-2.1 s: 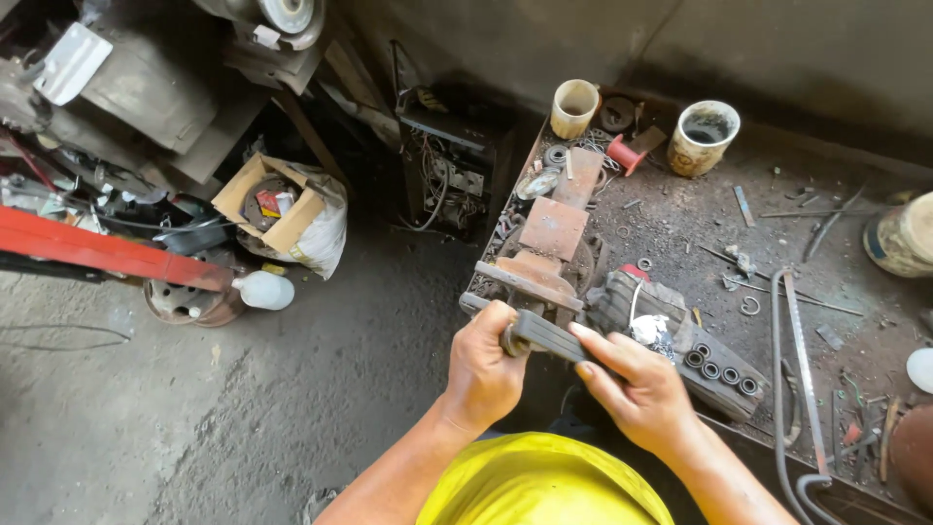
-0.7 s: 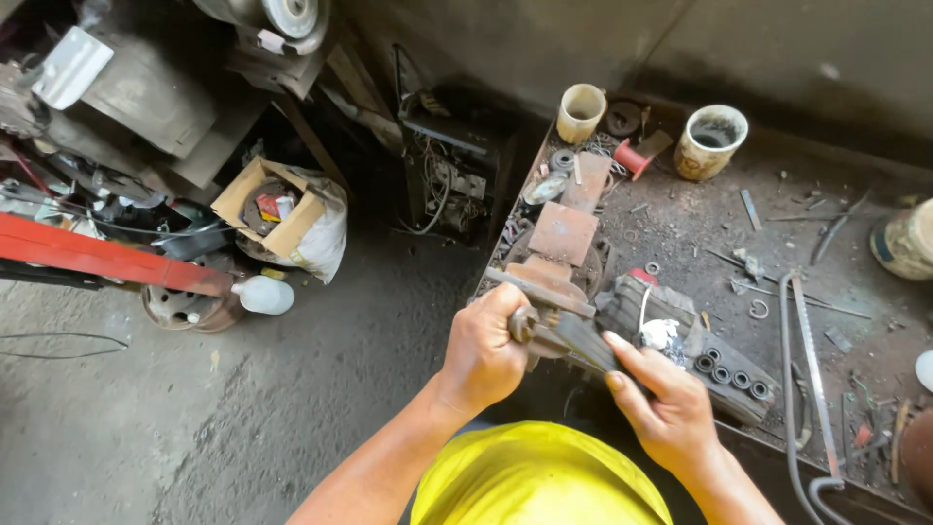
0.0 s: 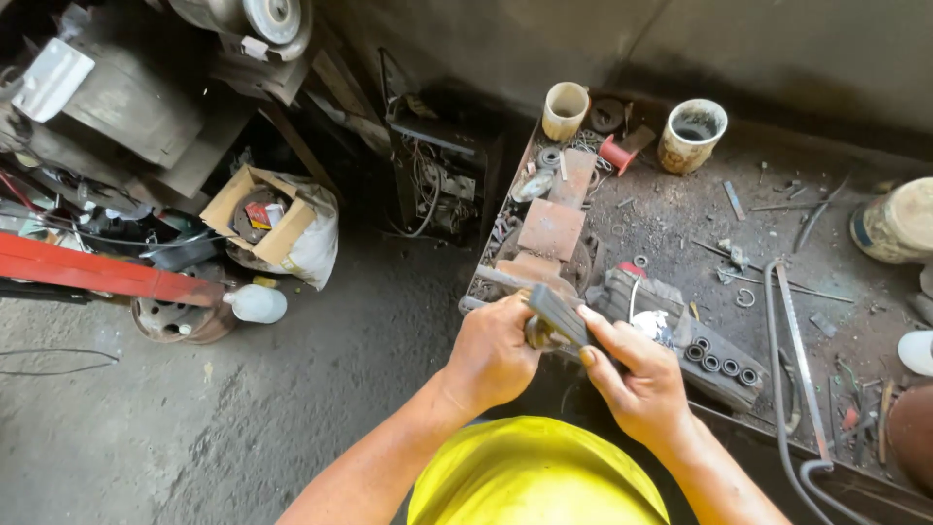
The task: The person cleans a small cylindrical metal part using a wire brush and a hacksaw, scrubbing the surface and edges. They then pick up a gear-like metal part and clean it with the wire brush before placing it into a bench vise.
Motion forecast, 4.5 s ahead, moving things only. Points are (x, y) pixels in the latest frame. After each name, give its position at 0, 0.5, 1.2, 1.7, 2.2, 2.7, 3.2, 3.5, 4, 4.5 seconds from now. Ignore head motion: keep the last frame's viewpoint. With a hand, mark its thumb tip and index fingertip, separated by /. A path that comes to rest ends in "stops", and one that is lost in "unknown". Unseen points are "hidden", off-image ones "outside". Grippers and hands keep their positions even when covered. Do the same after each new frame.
small cylindrical metal part: (536, 332) (507, 342) (539, 374) (503, 370) (509, 358) (517, 327) (523, 335) (507, 340) (501, 319) (511, 306)
wire brush: (571, 325) (627, 357) (608, 363) (678, 348) (643, 381) (610, 380) (618, 355) (700, 322) (727, 356) (686, 363)
left hand: (545, 329)/(559, 312) (526, 323)/(518, 339) (564, 352)/(555, 364) (549, 403)/(525, 386) (498, 336)/(526, 370) (513, 298)/(530, 317) (520, 305)/(533, 324) (506, 305)/(515, 331) (495, 297)/(503, 312) (496, 275)/(525, 307)
right hand: (587, 353)/(583, 312) (635, 384)/(631, 345) (605, 380)/(591, 337) (670, 379)/(672, 339) (633, 389)/(632, 377) (613, 377)/(612, 344) (609, 347)/(611, 315) (670, 314)/(678, 301) (694, 390)/(703, 392) (771, 471)/(805, 466)

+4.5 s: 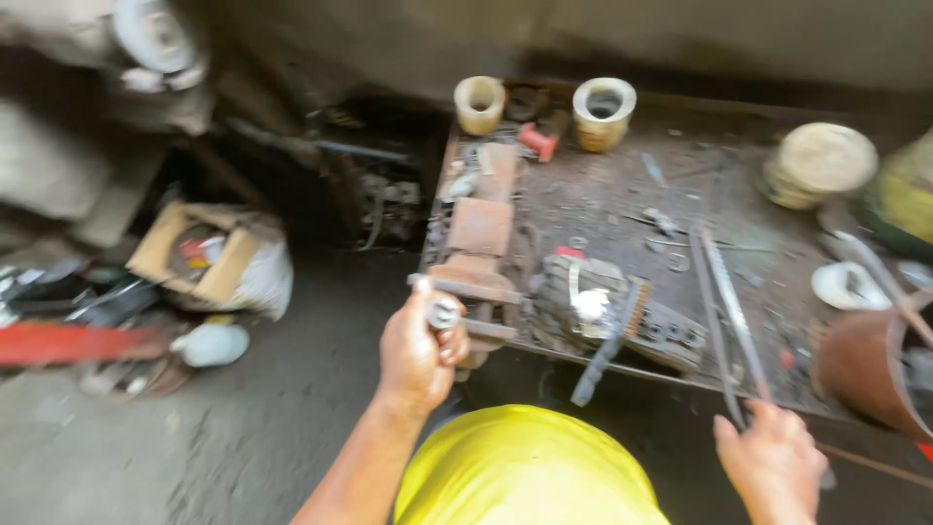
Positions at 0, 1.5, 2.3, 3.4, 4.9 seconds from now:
small cylindrical metal part: (443, 312) (457, 336) (445, 338) (431, 335) (394, 348)
hacksaw: (736, 328) (517, 382) (493, 381) (475, 360) (488, 368)
left hand: (423, 283)/(456, 311) (450, 319)/(437, 339) (434, 301)/(442, 354) (397, 303)/(429, 324) (376, 314)/(375, 361)
right hand: (720, 422)/(749, 411) (638, 442)/(619, 413) (633, 410)/(606, 392) (596, 423)/(577, 409) (599, 430)/(578, 414)

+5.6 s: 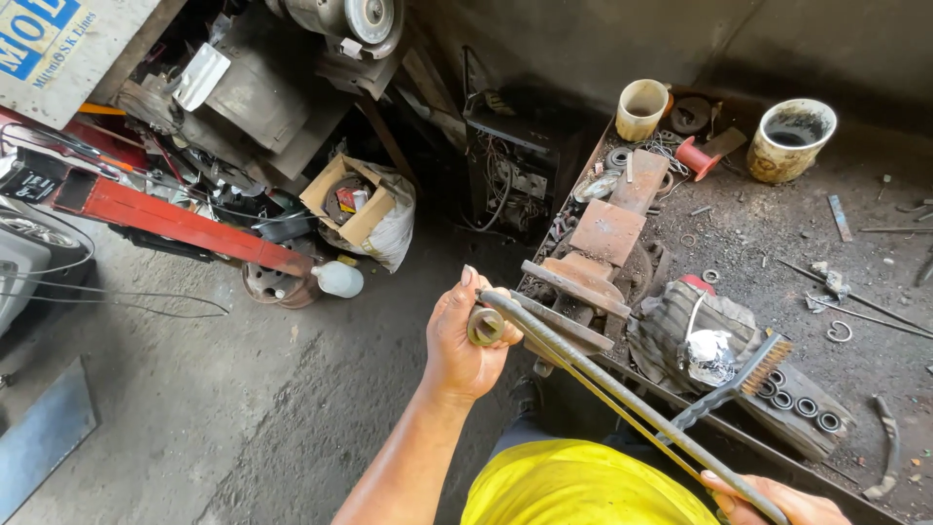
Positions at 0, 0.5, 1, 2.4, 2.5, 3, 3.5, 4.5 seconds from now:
small cylindrical metal part: (485, 327) (520, 355) (505, 352) (508, 320) (520, 319) (504, 294) (498, 279) (535, 306)
hacksaw: (620, 401) (596, 375) (603, 381) (600, 359) (581, 334) (588, 346) (579, 327) (929, 448)
left hand: (466, 272)/(481, 309) (540, 330)/(538, 343) (517, 318)/(493, 350) (530, 300)/(500, 322) (533, 296)/(517, 316) (521, 265)/(505, 301) (508, 253)/(504, 276) (540, 255)/(550, 293)
right hand: (724, 503)/(706, 475) (697, 471)/(671, 452) (706, 486)/(684, 463) (709, 467)/(681, 449) (675, 448)/(653, 430) (690, 468)/(662, 447) (659, 445)/(643, 427) outside

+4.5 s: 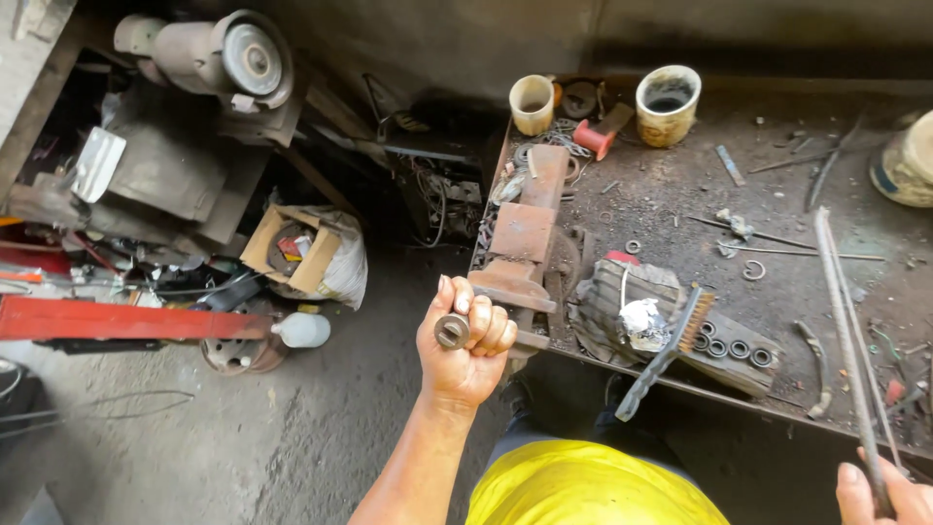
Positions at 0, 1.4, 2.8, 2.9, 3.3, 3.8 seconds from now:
small cylindrical metal part: (452, 331) (466, 356) (462, 340) (458, 329) (474, 341) (451, 355)
wire brush: (666, 351) (667, 351) (508, 336) (532, 320) (519, 343) (550, 326)
hacksaw: (854, 357) (829, 338) stops
left hand: (446, 279)/(462, 314) (441, 323)/(474, 344) (448, 294)/(471, 326) (445, 293)/(468, 325) (457, 297)/(478, 328) (435, 313)/(454, 344)
right hand: (855, 470)/(862, 451) (648, 368)/(662, 402) (534, 290)/(569, 330) (554, 284)/(586, 321) (550, 285)/(576, 327) (579, 297)/(599, 335)

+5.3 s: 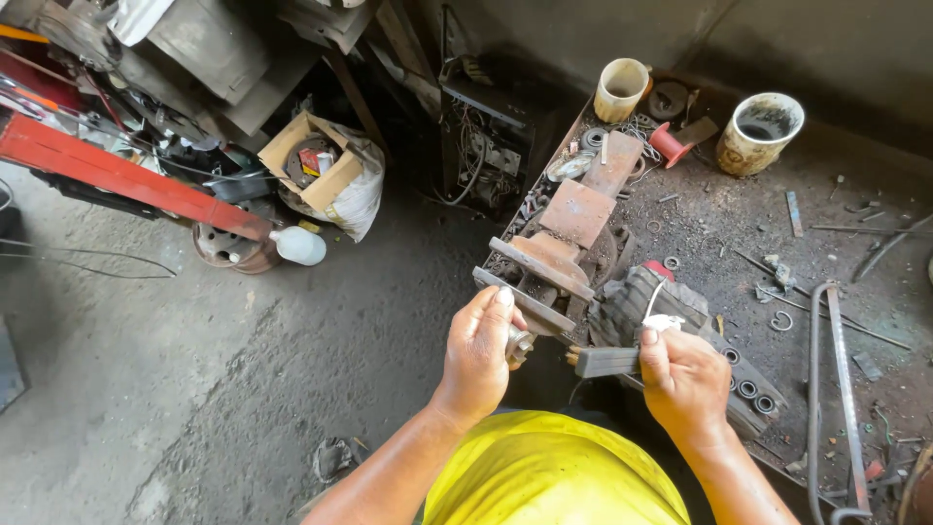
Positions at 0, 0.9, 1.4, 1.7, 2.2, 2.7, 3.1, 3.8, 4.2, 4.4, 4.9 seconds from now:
small cylindrical metal part: (518, 343) (602, 329) (651, 417) outside outside outside outside outside stops
wire brush: (612, 360) (672, 367) (668, 462) outside outside outside outside outside outside outside outside
left hand: (504, 295)/(516, 331) (586, 291)/(595, 326) (672, 375)/(653, 408) outside outside outside outside outside outside outside outside
right hand: (653, 333)/(663, 374) (716, 358)/(712, 398) (721, 501)/(696, 522) outside outside outside outside outside unknown

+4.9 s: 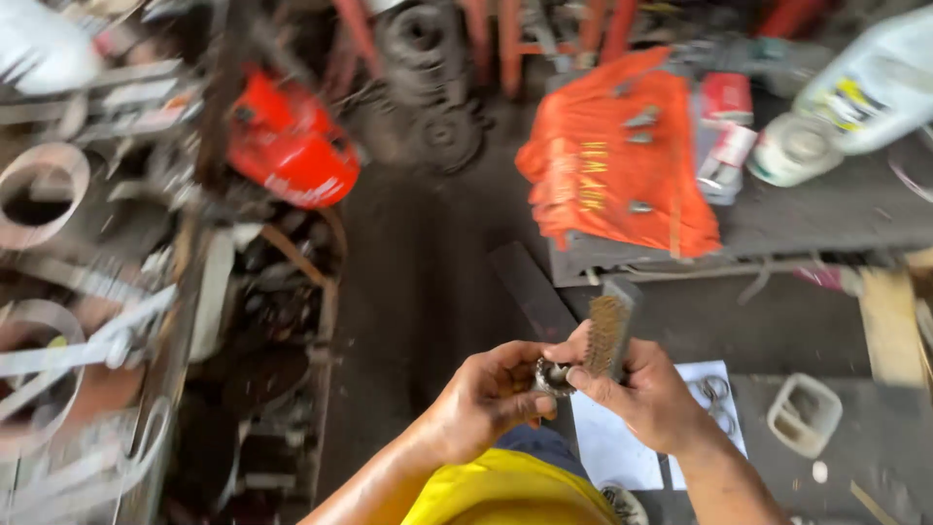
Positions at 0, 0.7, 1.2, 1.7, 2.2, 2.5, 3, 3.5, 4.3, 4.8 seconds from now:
wire brush: (606, 343) outside outside outside outside outside outside outside outside outside
metal gear with shaft: (553, 376) outside outside outside outside outside outside outside outside outside
left hand: (551, 403)/(561, 359) outside outside outside outside outside outside outside outside outside
right hand: (572, 375)/(555, 355) outside outside outside outside outside outside outside outside outside

